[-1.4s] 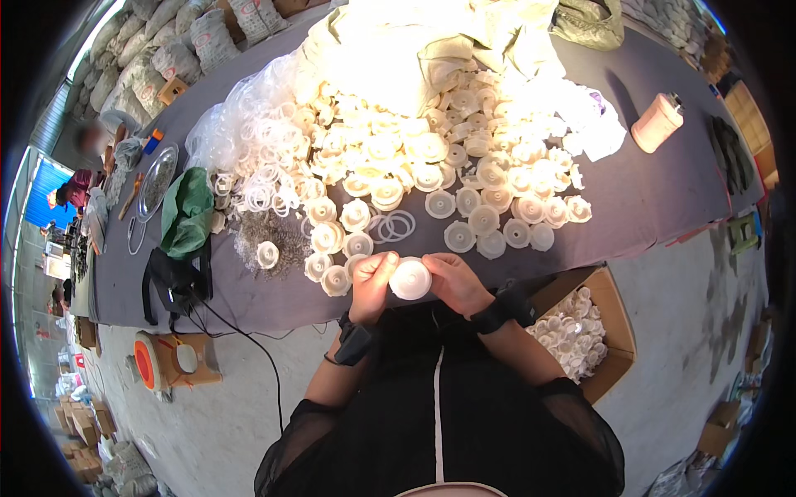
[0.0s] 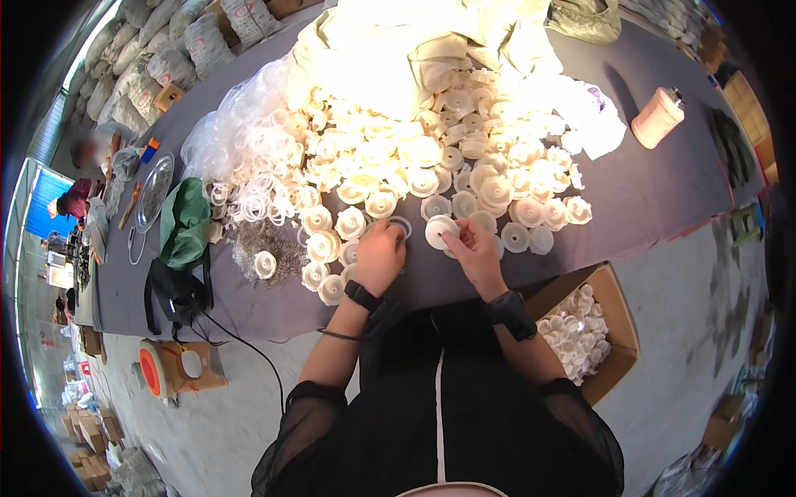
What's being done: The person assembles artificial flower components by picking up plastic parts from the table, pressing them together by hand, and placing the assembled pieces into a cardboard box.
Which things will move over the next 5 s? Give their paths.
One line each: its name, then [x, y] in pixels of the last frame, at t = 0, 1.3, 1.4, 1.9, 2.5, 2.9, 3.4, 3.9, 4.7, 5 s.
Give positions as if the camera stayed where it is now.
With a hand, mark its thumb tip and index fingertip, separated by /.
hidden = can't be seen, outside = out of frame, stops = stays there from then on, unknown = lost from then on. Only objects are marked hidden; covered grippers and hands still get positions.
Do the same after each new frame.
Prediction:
white plastic flower part: [440, 231] [416, 255] [415, 258] [411, 275] [412, 259] [391, 253] [325, 215] [320, 218] stops
white plastic flower part: [264, 265] [264, 265] [264, 265] [264, 265] [264, 265] [264, 265] [264, 265] [264, 260] [250, 234] [291, 245]
left hand: [402, 243]/[401, 236] [393, 251]/[395, 249] [389, 255]/[392, 250] [390, 255]/[395, 248] [388, 260]/[393, 241] [369, 259]/[372, 243] [320, 224]/[311, 216] [277, 256]/[263, 243] [251, 239]/[246, 229] [289, 248]/[292, 225]
right hand: [445, 234]/[445, 227] [432, 257]/[423, 252] [434, 256]/[423, 254] [428, 259]/[419, 262] [425, 270]/[416, 254] [422, 270]/[417, 250] [421, 269]/[413, 257] [429, 266]/[420, 259] [419, 269]/[410, 266] [411, 272]/[399, 265]

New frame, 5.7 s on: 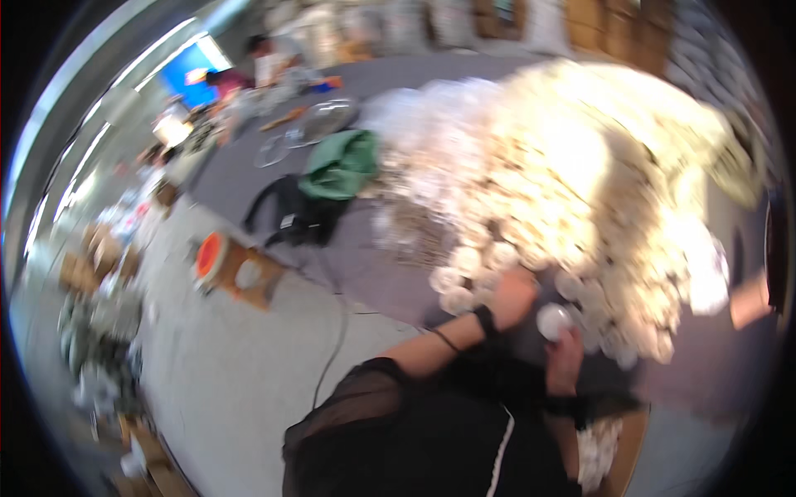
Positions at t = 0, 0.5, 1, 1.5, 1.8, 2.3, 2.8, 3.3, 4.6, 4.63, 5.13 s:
white plastic flower part: [553, 322] [544, 317] [533, 322] [528, 327] [539, 328] [535, 322] [532, 320] [530, 335] hidden hidden hidden
white plastic flower part: hidden hidden hidden hidden hidden hidden hidden hidden [501, 227] [502, 227] [507, 251]
left hand: [528, 297]/[527, 293] [542, 307]/[543, 305] [535, 309]/[529, 309] [525, 307]/[528, 301] [532, 311]/[539, 310] [529, 322]/[538, 309] [527, 323]/[536, 308] [517, 311]/[523, 318] [501, 237]/[507, 232] [502, 235]/[508, 230] [491, 243]/[496, 238]
right hand: [561, 328]/[558, 321] [563, 318]/[561, 308] [555, 321]/[551, 313] [551, 327]/[547, 318] [568, 318]/[558, 317] [563, 319]/[556, 311] [557, 328]/[551, 314] [560, 323]/[554, 329] [611, 327]/[619, 314] [610, 327]/[617, 314] [535, 316]/[546, 294]

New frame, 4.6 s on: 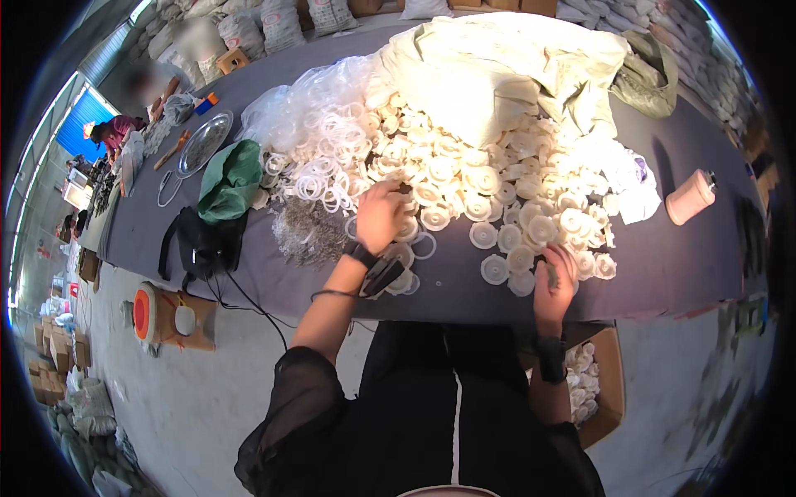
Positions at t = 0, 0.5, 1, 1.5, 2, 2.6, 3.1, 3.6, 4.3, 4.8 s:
white plastic flower part: [399, 199] [409, 221] [466, 274] [467, 274] [457, 275] [460, 273] [457, 278] [456, 281] [449, 297] [458, 299]
thin white plastic ring: hidden hidden [337, 199] [324, 198] [449, 271] [459, 269] [455, 274] hidden hidden hidden
left hand: [401, 207]/[406, 200] [389, 219]/[393, 212] [345, 205]/[337, 196] [324, 204]/[326, 201] [435, 270]/[436, 264] [443, 296]/[454, 288] [438, 283]/[437, 273] [439, 287]/[437, 285] [430, 287]/[431, 286] [439, 290]/[446, 275]
right hand: [541, 266]/[545, 251] [458, 277]/[462, 252] [476, 274]/[469, 262] [485, 274]/[476, 265] [471, 279]/[464, 272] [468, 278]/[465, 271] [463, 286]/[463, 266] [456, 292]/[460, 267] [468, 288]/[454, 288] [479, 280]/[463, 286]

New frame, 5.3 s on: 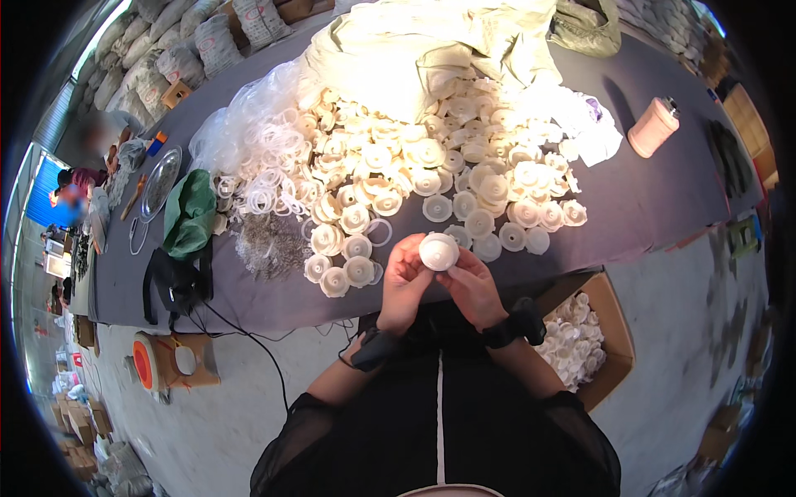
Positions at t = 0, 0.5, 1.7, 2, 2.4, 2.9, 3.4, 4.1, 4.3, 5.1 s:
white plastic flower part: [438, 251] [525, 252] hidden hidden hidden hidden hidden hidden hidden hidden
white plastic flower part: [480, 224] [480, 223] [454, 231] [512, 285] [518, 300] [514, 293] [534, 295] [533, 303] [521, 301] [517, 302]
white plastic flower part: [486, 246] [486, 246] [486, 246] [486, 246] [490, 250] [515, 286] [534, 288] [531, 294] [518, 294] [515, 298]
white plastic flower part: [512, 236] [512, 236] [512, 236] [512, 236] [512, 236] [512, 236] [493, 230] hidden hidden hidden
white plastic flower part: [437, 207] [437, 207] [437, 207] [437, 207] [437, 207] [437, 207] [437, 207] [440, 206] [437, 204] [515, 274]
left hand: [433, 267]/[422, 236] [472, 230]/[471, 206] [446, 248]/[449, 236] [489, 269]/[492, 262] [488, 266]/[490, 243] [503, 277]/[503, 276] [487, 246]/[490, 239] [446, 223]/[441, 213] [434, 221]/[432, 213] [457, 213]/[457, 207]
right hand: [453, 264]/[445, 246] [529, 268]/[530, 250] [576, 357]/[581, 351] [544, 289]/[527, 281] [527, 285]/[511, 280] [514, 285]/[509, 274] [542, 287]/[533, 278] [551, 282]/[536, 283] [535, 276]/[521, 281] [529, 279]/[515, 270]

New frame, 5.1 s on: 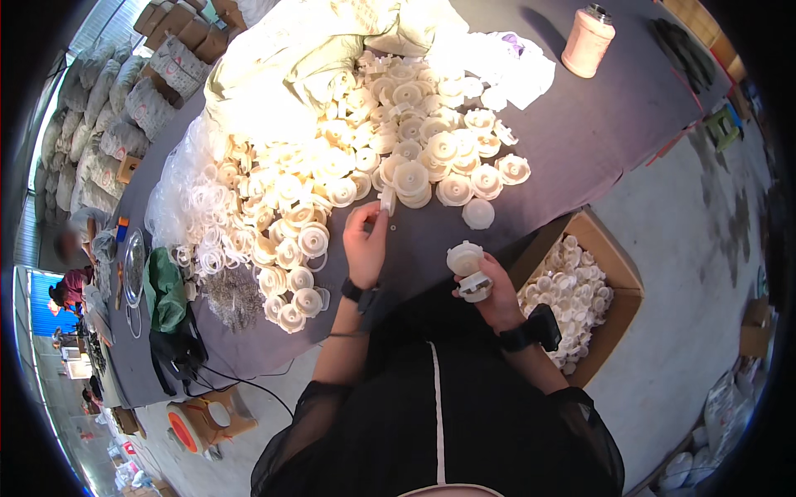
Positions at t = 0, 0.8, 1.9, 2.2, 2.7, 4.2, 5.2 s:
white plastic flower part: [474, 288] [563, 312] hidden hidden hidden hidden hidden
white plastic flower part: [474, 282] [566, 306] hidden hidden hidden hidden hidden
white plastic flower part: [464, 258] [574, 295] hidden hidden hidden hidden hidden
white plastic flower part: [478, 214] [481, 211] [478, 231] [470, 230] [444, 255] [413, 266] hidden
white plastic flower part: [410, 178] [410, 178] [410, 178] [407, 180] [413, 214] [406, 238] hidden
left hand: [385, 213]/[383, 207] [480, 246]/[489, 220] [455, 235]/[456, 217] [419, 201]/[415, 183] [396, 226]/[401, 218] [386, 232]/[400, 217] [402, 208]/[398, 197]
right hand: [482, 259]/[467, 252] [579, 300]/[574, 296] [477, 234]/[481, 215] [473, 226]/[464, 221] [449, 228]/[440, 213] [438, 227]/[412, 223] [570, 308]/[585, 316]

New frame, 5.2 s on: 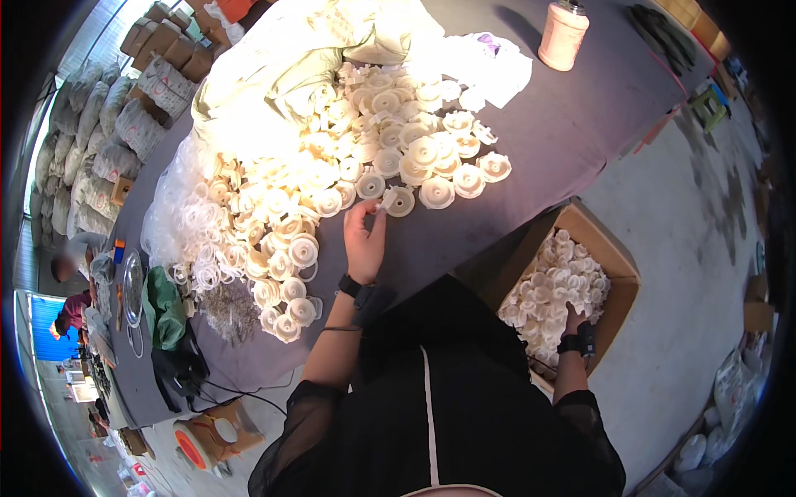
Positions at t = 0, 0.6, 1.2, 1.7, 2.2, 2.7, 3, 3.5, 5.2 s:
white plastic flower part: [398, 200] [469, 260] [463, 258] [478, 259] [491, 258] [470, 252] [465, 255] [469, 255] [489, 234]
white plastic flower part: [437, 193] [437, 193] [457, 236] [477, 251] [490, 250] [469, 245] [464, 250] [469, 249] [485, 228]
white plastic flower part: [468, 180] [468, 180] [468, 180] [468, 180] [462, 186] [455, 214] [448, 222] [459, 226] hidden
white plastic flower part: [494, 166] [494, 166] [494, 166] [494, 166] [494, 166] [494, 166] [494, 166] [494, 166] [466, 203]
left hand: [384, 214]/[379, 205] [446, 232]/[452, 221] [437, 226]/[441, 222] [424, 219]/[426, 206] [456, 204]/[460, 197] [451, 229]/[453, 216] [441, 222]/[443, 213] [436, 243]/[438, 221] [439, 219]/[435, 199]
right hand: [566, 301]/[582, 307] [480, 233]/[455, 233] [472, 232]/[457, 223] [492, 229]/[481, 240] [501, 233]/[493, 227] [474, 227]/[470, 208] [463, 232]/[458, 214] [477, 228]/[462, 214] [489, 208]/[479, 203]

